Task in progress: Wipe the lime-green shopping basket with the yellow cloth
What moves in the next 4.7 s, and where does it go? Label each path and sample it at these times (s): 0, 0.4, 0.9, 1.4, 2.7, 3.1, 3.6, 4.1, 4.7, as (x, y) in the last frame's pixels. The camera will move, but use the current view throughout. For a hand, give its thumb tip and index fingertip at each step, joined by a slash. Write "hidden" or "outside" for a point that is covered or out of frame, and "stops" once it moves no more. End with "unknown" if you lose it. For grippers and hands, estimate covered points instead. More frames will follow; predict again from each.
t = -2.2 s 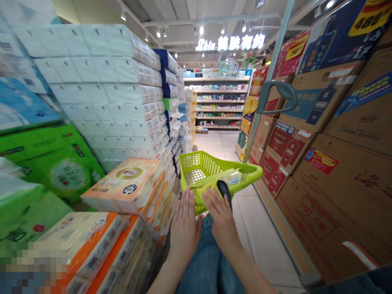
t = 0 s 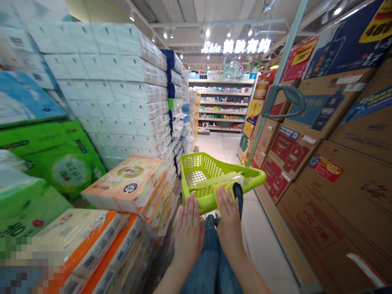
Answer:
yellow cloth with dark backing: (228, 194) (226, 193) (213, 198) (214, 198) (216, 198) (226, 194) (218, 196) (211, 199) (227, 194)
right hand: (225, 213)/(219, 190) (223, 213)/(216, 189) (217, 217)/(207, 195) (217, 219)/(206, 198) (217, 219)/(209, 197) (221, 215)/(216, 192) (219, 217)/(210, 194) (214, 219)/(205, 197) (225, 216)/(218, 190)

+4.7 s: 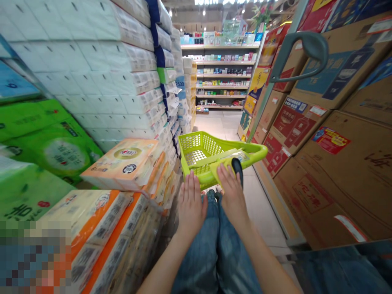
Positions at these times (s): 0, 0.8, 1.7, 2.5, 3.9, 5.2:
yellow cloth with dark backing: (227, 170) (215, 172) (232, 171) (210, 178) (231, 167) (225, 175)
right hand: (225, 191)/(217, 167) (218, 193)/(208, 171) (225, 191)/(223, 167) (209, 197)/(204, 176) (229, 187)/(223, 165) (222, 193)/(217, 170)

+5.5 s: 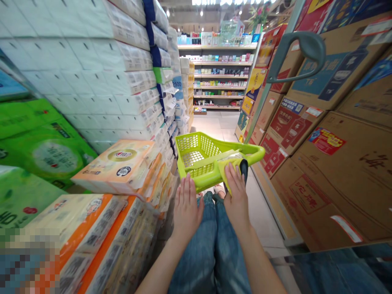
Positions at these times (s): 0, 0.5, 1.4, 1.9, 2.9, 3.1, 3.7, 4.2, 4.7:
yellow cloth with dark backing: (233, 171) (233, 171) (230, 170) (221, 174) (222, 172) (231, 171) (222, 174) (237, 170) (237, 170)
right hand: (229, 191)/(224, 167) (228, 191)/(223, 166) (228, 190)/(222, 167) (221, 195)/(212, 173) (224, 193)/(212, 173) (226, 192)/(220, 168) (218, 195)/(211, 171) (231, 189)/(226, 165) (233, 189)/(225, 166)

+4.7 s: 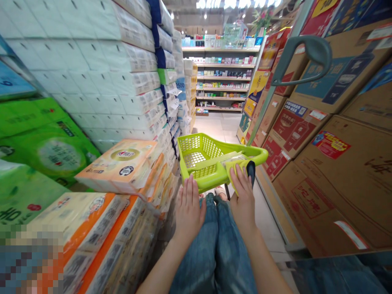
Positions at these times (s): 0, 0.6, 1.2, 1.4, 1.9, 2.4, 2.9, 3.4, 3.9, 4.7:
lime-green shopping basket cart: (212, 158) (212, 158) (213, 158) (213, 158) (213, 158) (209, 165) (214, 166) (217, 167) (217, 167) (215, 164)
yellow cloth with dark backing: (240, 172) (237, 173) (217, 178) (215, 178) (259, 156) (257, 166) (263, 172) (233, 190) (230, 192) (268, 181)
left hand: (203, 198)/(195, 181) (203, 198)/(195, 181) (200, 198)/(195, 181) (201, 198)/(195, 181) (204, 197)/(195, 180) (192, 200)/(180, 186) (210, 200)/(211, 176) (212, 203)/(214, 185) (214, 205)/(214, 186) (216, 203)/(215, 186)
right hand: (236, 191)/(229, 168) (231, 192)/(224, 168) (214, 198)/(207, 176) (213, 199)/(202, 180) (255, 168)/(250, 146) (253, 178)/(244, 159) (257, 187)/(254, 163) (230, 205)/(233, 187) (229, 207)/(231, 188) (257, 200)/(266, 175)

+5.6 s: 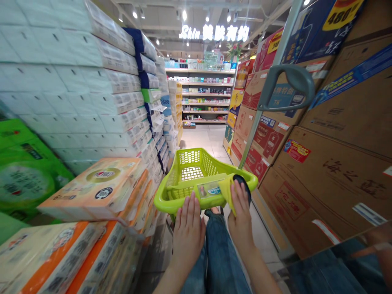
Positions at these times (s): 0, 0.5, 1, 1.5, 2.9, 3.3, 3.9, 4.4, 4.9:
yellow cloth with dark backing: (235, 189) (242, 185) (236, 186) (241, 186) (225, 198) (218, 202) (230, 198) (245, 190) (232, 191)
right hand: (233, 209)/(231, 186) (239, 206)/(231, 180) (231, 205)/(221, 180) (237, 205)/(232, 180) (224, 216)/(222, 201) (213, 219)/(217, 202) (221, 218)/(225, 200) (238, 210)/(244, 191) (231, 211)/(229, 194)

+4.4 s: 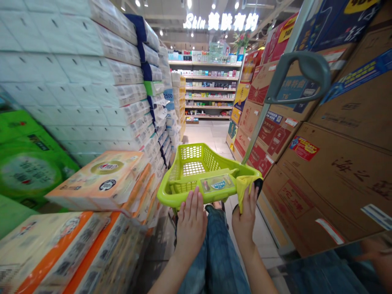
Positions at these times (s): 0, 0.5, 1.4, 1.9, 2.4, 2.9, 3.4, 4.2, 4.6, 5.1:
yellow cloth with dark backing: (248, 187) (234, 188) (225, 182) (242, 178) (238, 178) (217, 181) (212, 181) (215, 178) (221, 175) (238, 172)
left hand: (203, 210)/(201, 193) (201, 207)/(200, 190) (197, 193)/(196, 175) stops
right hand: (240, 206)/(247, 188) (233, 207)/(231, 190) (218, 197)/(221, 178) (230, 194)/(238, 174) (231, 194)/(235, 175) (214, 195)/(209, 178) (208, 195)/(206, 177) (214, 195)/(208, 175) (215, 188)/(208, 168) (232, 182)/(224, 164)

